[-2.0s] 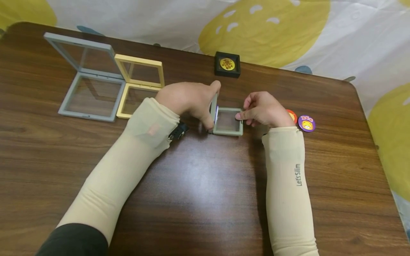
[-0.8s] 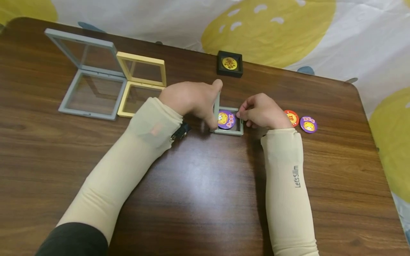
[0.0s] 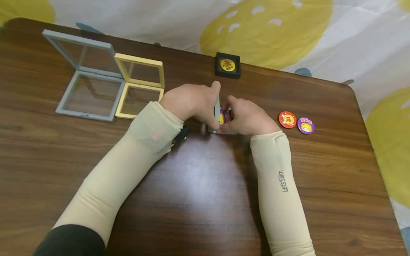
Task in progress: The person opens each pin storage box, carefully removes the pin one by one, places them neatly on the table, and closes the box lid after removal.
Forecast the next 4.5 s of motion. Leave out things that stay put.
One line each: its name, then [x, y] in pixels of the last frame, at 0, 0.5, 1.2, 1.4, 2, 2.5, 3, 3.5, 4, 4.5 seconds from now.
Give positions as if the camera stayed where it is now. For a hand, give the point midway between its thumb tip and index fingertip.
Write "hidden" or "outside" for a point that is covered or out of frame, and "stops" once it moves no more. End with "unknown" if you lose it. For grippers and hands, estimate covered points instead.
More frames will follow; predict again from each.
purple round cartoon pin: [223, 117] [223, 117] [222, 116] [225, 116] [227, 117] [231, 115] [238, 113] [264, 109] [282, 109] [310, 113]
right hand: [217, 122] [216, 122] [218, 121] [221, 119] [224, 119] [229, 117] [234, 116] [256, 112] [273, 113] [297, 116]

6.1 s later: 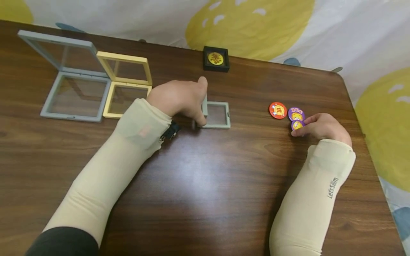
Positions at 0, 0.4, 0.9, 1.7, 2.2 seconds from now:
right hand: [287, 129] [285, 130] [276, 103] [225, 122] [214, 125]

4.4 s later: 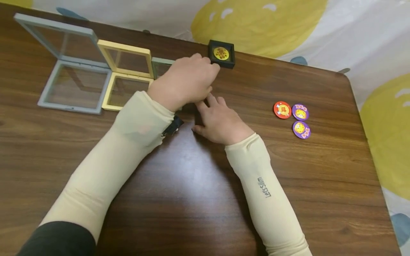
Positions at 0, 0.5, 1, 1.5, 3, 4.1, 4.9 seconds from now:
small black display box: [222, 54] [222, 54] [221, 57] [222, 70] [221, 104] [237, 111] [239, 111]
yellow round pin: [222, 53] [222, 53] [221, 56] [223, 69] hidden hidden hidden
left hand: [208, 85] [221, 79] [218, 80] [212, 95] [219, 102] [227, 114] [226, 113]
right hand: [192, 113] [190, 114] [191, 114] [191, 114] [245, 99] [235, 110] [237, 107]

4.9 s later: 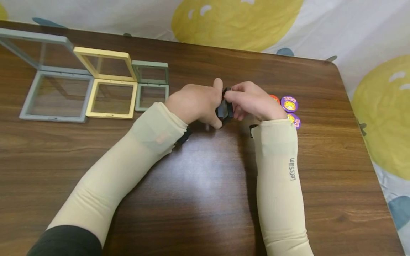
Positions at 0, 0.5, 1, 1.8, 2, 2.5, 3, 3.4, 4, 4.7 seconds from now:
small black display box: [225, 107] [225, 109] [230, 113] [228, 116] [224, 117] [221, 118] [227, 117] stops
yellow round pin: hidden hidden hidden hidden hidden hidden [234, 109] [246, 107] [267, 108] [280, 112]
right hand: [224, 104] [228, 104] [238, 109] [229, 107] [222, 109] [220, 116] [234, 109] [246, 108] [264, 109] [277, 115]

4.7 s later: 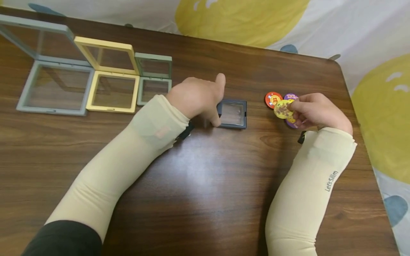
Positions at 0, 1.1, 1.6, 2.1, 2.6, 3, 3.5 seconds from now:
small black display box: [231, 113] [231, 114] [231, 113] [231, 114] [227, 116] [224, 114] [208, 106]
yellow round pin: [284, 110] [279, 117] stops
left hand: [215, 104] [215, 104] [214, 105] [214, 106] [214, 105] [216, 98] [208, 89]
right hand: [279, 113] [276, 119] [274, 120] [246, 108] [237, 116] [236, 120] [219, 117]

